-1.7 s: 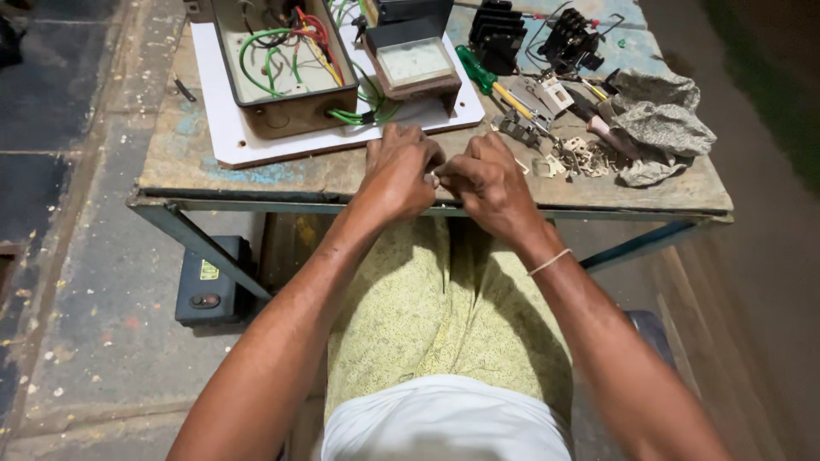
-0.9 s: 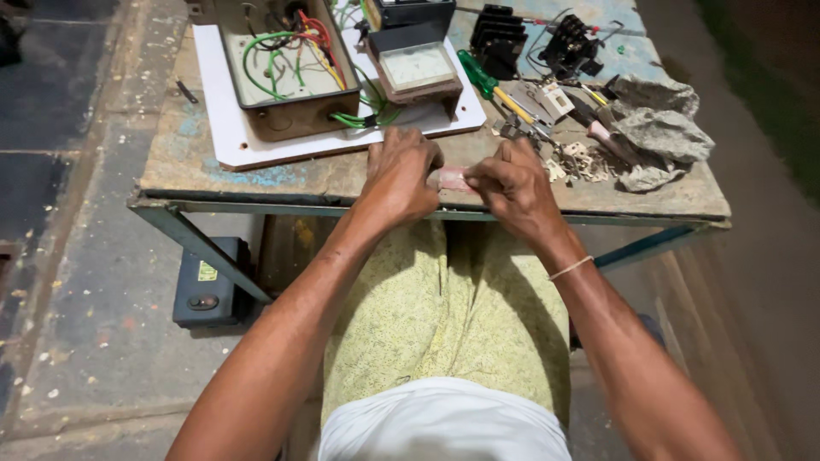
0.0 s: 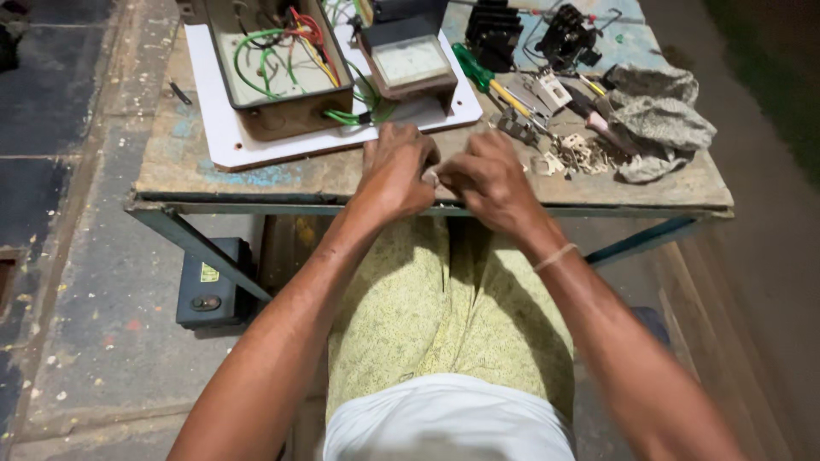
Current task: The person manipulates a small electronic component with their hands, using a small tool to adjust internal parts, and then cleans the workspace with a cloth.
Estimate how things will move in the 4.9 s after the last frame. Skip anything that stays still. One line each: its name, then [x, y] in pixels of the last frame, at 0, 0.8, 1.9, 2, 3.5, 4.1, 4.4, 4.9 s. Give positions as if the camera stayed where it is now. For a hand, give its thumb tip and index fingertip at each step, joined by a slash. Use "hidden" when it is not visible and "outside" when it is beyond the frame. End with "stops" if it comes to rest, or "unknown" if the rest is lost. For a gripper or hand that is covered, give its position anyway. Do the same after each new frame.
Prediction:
small flat metal contact strip: [434, 174] [444, 167] [458, 175] [462, 173] [466, 169] [463, 167] [465, 167] [461, 161]
small pink piece of sandpaper: [430, 178] [444, 177] [458, 180] [461, 176] stops
left hand: [425, 184]/[433, 167] [444, 188]/[446, 155] [444, 188]/[447, 166] [444, 188]/[446, 168] [447, 187]/[446, 166] [450, 184]/[445, 165] stops
right hand: [446, 173]/[450, 173] [450, 171]/[448, 166] [473, 176]/[479, 175] [475, 177]/[482, 174] [473, 174]/[485, 172] [478, 163]/[480, 168] stops

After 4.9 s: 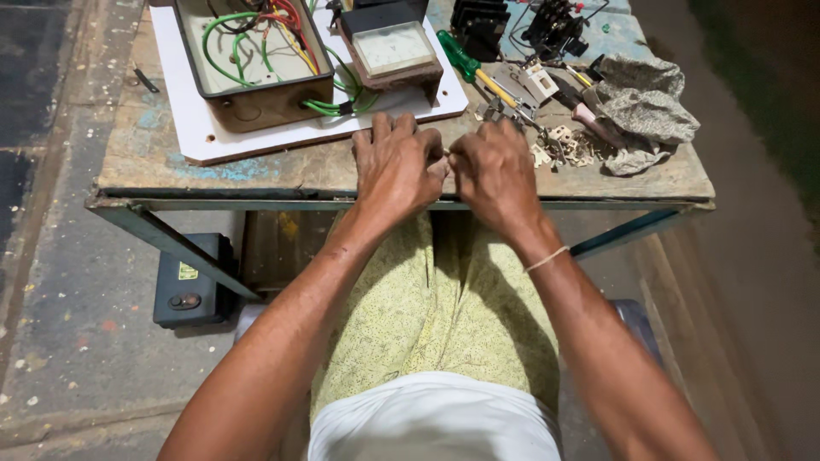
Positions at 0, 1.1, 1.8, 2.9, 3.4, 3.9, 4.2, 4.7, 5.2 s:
small flat metal contact strip: [448, 154] [457, 158] [449, 161] [463, 150] [467, 150] [467, 149] [456, 153] [453, 156] [452, 159]

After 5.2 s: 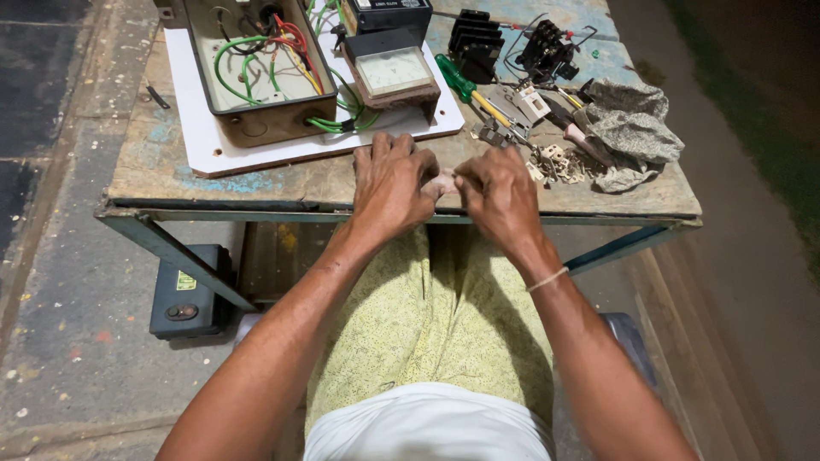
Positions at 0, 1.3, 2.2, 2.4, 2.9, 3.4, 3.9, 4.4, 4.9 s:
small flat metal contact strip: [450, 173] [453, 159] [454, 163] [444, 177] [445, 176] [457, 154] [469, 160] [458, 165] [460, 160]
left hand: [444, 193]/[429, 176] [439, 191]/[427, 177] [442, 192]/[429, 175] [442, 190]/[429, 176] [442, 190]/[429, 176] [440, 193]/[434, 157] [430, 192]/[424, 172] stops
right hand: [464, 177]/[464, 177] [460, 170]/[457, 169] [466, 164]/[456, 171] [465, 168]/[456, 174] [463, 168]/[458, 172] [467, 160]/[463, 156] [478, 159]/[472, 146] [466, 166]/[462, 150] [455, 166]/[455, 160]

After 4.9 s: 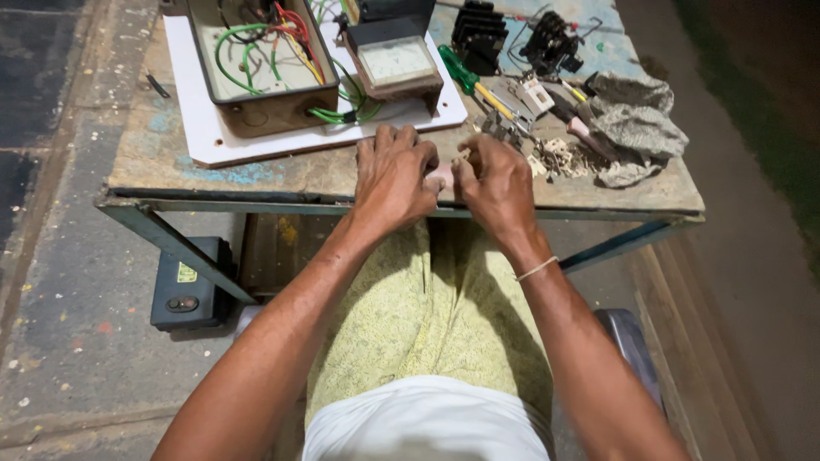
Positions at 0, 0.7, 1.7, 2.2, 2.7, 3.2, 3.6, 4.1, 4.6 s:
right hand: [458, 162]/[458, 155] [458, 166]/[455, 163] [461, 171]/[459, 164] [462, 167]/[461, 166] [459, 168]/[463, 167] [461, 174]/[462, 171] [462, 169]/[470, 171] [459, 171]/[462, 167] [457, 167]/[461, 175]

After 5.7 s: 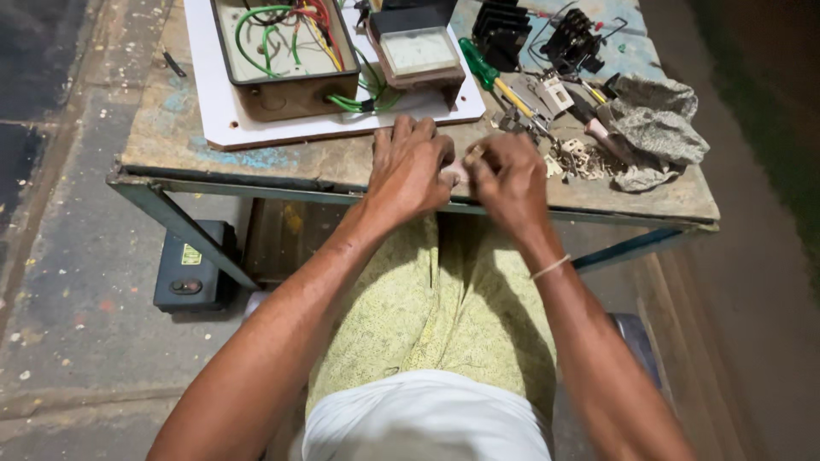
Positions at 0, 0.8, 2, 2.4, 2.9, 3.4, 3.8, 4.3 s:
small flat metal contact strip: [474, 154] [471, 160] [479, 157] [497, 152] [510, 151] [512, 167] stops
right hand: [473, 165]/[475, 164] [471, 167]/[476, 167] [474, 166]/[475, 170] [492, 156]/[492, 142] [522, 155]/[516, 149] [544, 168]/[534, 156] [514, 163]/[520, 159] [508, 133]/[507, 118]

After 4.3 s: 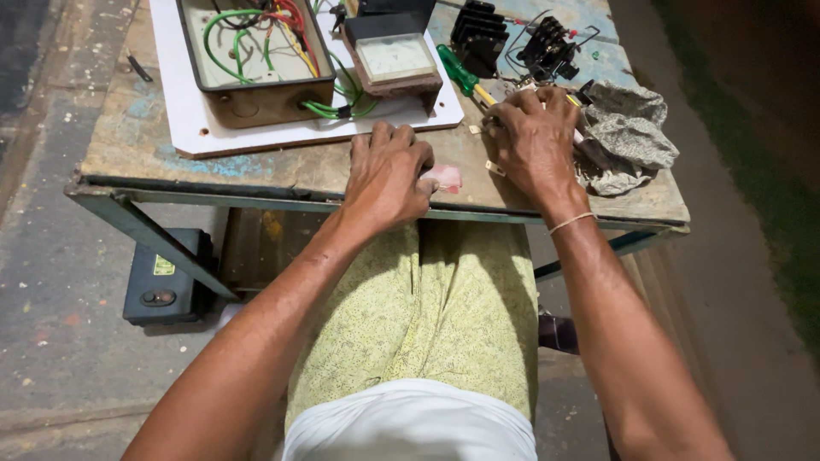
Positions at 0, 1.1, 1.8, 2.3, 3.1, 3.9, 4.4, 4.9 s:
small pink piece of sandpaper: [443, 179] [442, 178] [425, 183] [431, 184] [426, 182] [431, 177] [418, 179] [428, 180]
left hand: [428, 189]/[421, 170] [429, 188]/[422, 168] [424, 191]/[420, 172] [426, 189]/[418, 174] [415, 184]/[417, 171] stops
right hand: [491, 134]/[490, 119] [465, 133]/[469, 128] [441, 184]/[444, 172] [451, 176]/[451, 174] [437, 180]/[440, 175] stops

